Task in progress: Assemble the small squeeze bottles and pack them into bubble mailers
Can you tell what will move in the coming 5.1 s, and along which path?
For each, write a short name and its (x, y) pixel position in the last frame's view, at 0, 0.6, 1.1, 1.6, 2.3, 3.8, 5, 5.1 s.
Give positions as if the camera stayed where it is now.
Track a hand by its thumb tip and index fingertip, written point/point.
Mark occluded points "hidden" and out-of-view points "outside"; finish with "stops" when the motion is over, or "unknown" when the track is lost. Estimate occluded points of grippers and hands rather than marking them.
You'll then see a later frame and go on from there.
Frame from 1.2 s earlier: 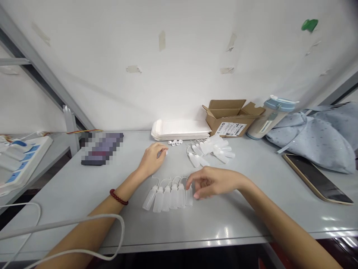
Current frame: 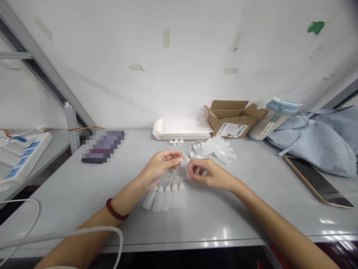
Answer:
small white bottle cap: (182, 157) (182, 159) (183, 160) (185, 161) (186, 164) (187, 162) (183, 159) (183, 159)
left hand: (182, 159)/(183, 154) (183, 160)/(183, 150) (185, 163)/(183, 150) (187, 165)/(185, 152) (188, 162)/(188, 156) (187, 162)/(186, 153) (184, 159)/(185, 150) (184, 161)/(185, 154)
right hand: (193, 176)/(191, 178) (194, 174)/(194, 175) (196, 157)/(194, 161) (195, 153)/(195, 160) (194, 154)/(196, 160) (194, 153)/(195, 161) (190, 162)/(187, 159) (191, 161)/(188, 160)

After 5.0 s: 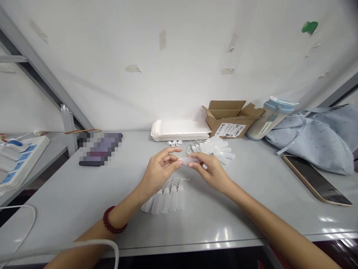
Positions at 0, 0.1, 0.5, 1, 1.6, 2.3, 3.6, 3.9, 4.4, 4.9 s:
small translucent squeeze bottle: (189, 161) (189, 161) (190, 157) (193, 153) (190, 158) (191, 159) (196, 150) (206, 141) (203, 142) (207, 143)
small white bottle cap: (181, 161) (180, 160) (181, 156) (184, 152) (182, 157) (181, 159) (189, 150) (200, 138) (196, 139) hidden
left hand: (182, 161)/(182, 151) (182, 162)/(183, 155) (179, 160)/(177, 161) (179, 155)/(179, 158) (184, 162)/(181, 170) (183, 166)/(184, 170) (167, 152)/(169, 152) (162, 150)/(168, 143) (162, 152)/(173, 145) (163, 152)/(173, 149)
right hand: (188, 163)/(185, 160) (189, 162)/(186, 161) (191, 160)/(187, 156) (194, 156)/(191, 151) (192, 159)/(189, 155) (193, 161)/(188, 158) (202, 149)/(198, 154) (208, 142)/(204, 139) (204, 144)/(201, 139) (208, 144)/(206, 139)

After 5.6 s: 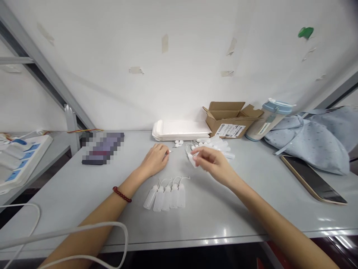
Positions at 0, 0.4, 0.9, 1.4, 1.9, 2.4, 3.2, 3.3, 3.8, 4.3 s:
small translucent squeeze bottle: (182, 197) (184, 196) (190, 190) (189, 162) (186, 165) (184, 167) (185, 166) (184, 166) (185, 167) (188, 163)
small white bottle cap: (169, 151) (170, 152) (166, 155) (164, 159) (174, 159) (182, 159) (180, 158) (179, 158) (180, 161) (181, 157)
left hand: (167, 155)/(169, 155) (168, 155)/(173, 151) (168, 155)/(170, 156) (168, 165)/(168, 159) (176, 161)/(175, 162) (182, 156)/(185, 162) (180, 155)/(184, 159) (179, 155)/(184, 158) (180, 156)/(182, 156) (180, 154)/(182, 148)
right hand: (194, 159)/(191, 159) (182, 194)/(184, 203) (187, 191)/(188, 198) (191, 171)/(187, 173) (189, 172)/(184, 176) (189, 178)/(183, 183) (191, 171)/(192, 174) (191, 171)/(192, 174) (191, 169)/(194, 172) (194, 162)/(196, 166)

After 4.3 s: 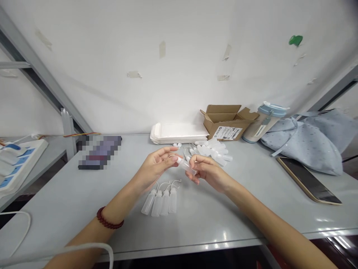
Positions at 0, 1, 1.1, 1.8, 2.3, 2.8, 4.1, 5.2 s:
small translucent squeeze bottle: (186, 166) (187, 165) (188, 164) (187, 164) (187, 164) (190, 164) (189, 164) (202, 146)
small white bottle cap: (180, 160) (180, 164) (182, 164) (181, 164) (179, 166) (185, 167) (182, 167) (195, 145)
left hand: (178, 158)/(180, 151) (184, 165)/(184, 163) (183, 163)/(183, 166) (182, 162)/(183, 172) (179, 160)/(175, 172) (186, 165)/(183, 178) (184, 168)/(180, 181) (177, 157)/(180, 150)
right hand: (192, 165)/(194, 169) (192, 158)/(191, 163) (192, 157)/(191, 162) (190, 159)/(190, 163) (192, 158)/(190, 164) (192, 158)/(191, 163) (193, 161)/(190, 165) (203, 148)/(201, 143)

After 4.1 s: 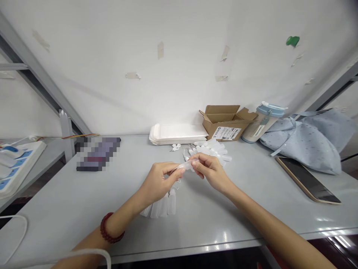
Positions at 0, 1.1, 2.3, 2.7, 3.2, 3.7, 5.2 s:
small translucent squeeze bottle: (187, 165) (201, 146) hidden hidden hidden hidden hidden
small translucent squeeze bottle: (172, 203) (172, 203) (172, 203) (173, 201) (175, 179) (178, 172) (185, 165)
small white bottle cap: (181, 167) (194, 145) hidden hidden hidden hidden hidden
small white bottle cap: hidden hidden (170, 158) (171, 160) (169, 159) (177, 163) (177, 163)
left hand: (183, 169)/(179, 182) (176, 158)/(179, 150) (170, 160)/(174, 157) (171, 160)/(174, 158) (170, 160)/(172, 158) (180, 163)/(180, 164) (181, 167)/(181, 162)
right hand: (191, 161)/(189, 165) (202, 148)/(200, 144) (184, 177)/(181, 178) (174, 208)/(174, 210) (176, 195)/(178, 197) (179, 184)/(178, 186) (191, 165)/(190, 167)

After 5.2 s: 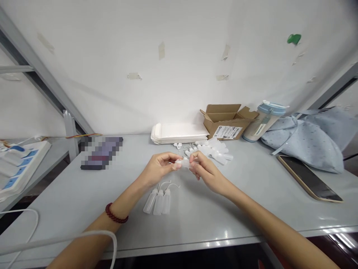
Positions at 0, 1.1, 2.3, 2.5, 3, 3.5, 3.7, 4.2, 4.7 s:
left hand: (183, 165)/(183, 160) (181, 159)/(176, 174) (186, 168)/(178, 180) (186, 169)/(181, 178) (183, 161)/(178, 175) (186, 166)/(186, 168) (184, 170)/(186, 156) (181, 170)/(185, 156) (182, 171)/(186, 160)
right hand: (193, 164)/(191, 166) (190, 169)/(188, 170) (193, 159)/(191, 165) (192, 156)/(192, 165) (187, 168)/(182, 163) (191, 161)/(186, 165) (192, 160)/(188, 161) (190, 163)/(186, 164) (190, 162)/(186, 164)

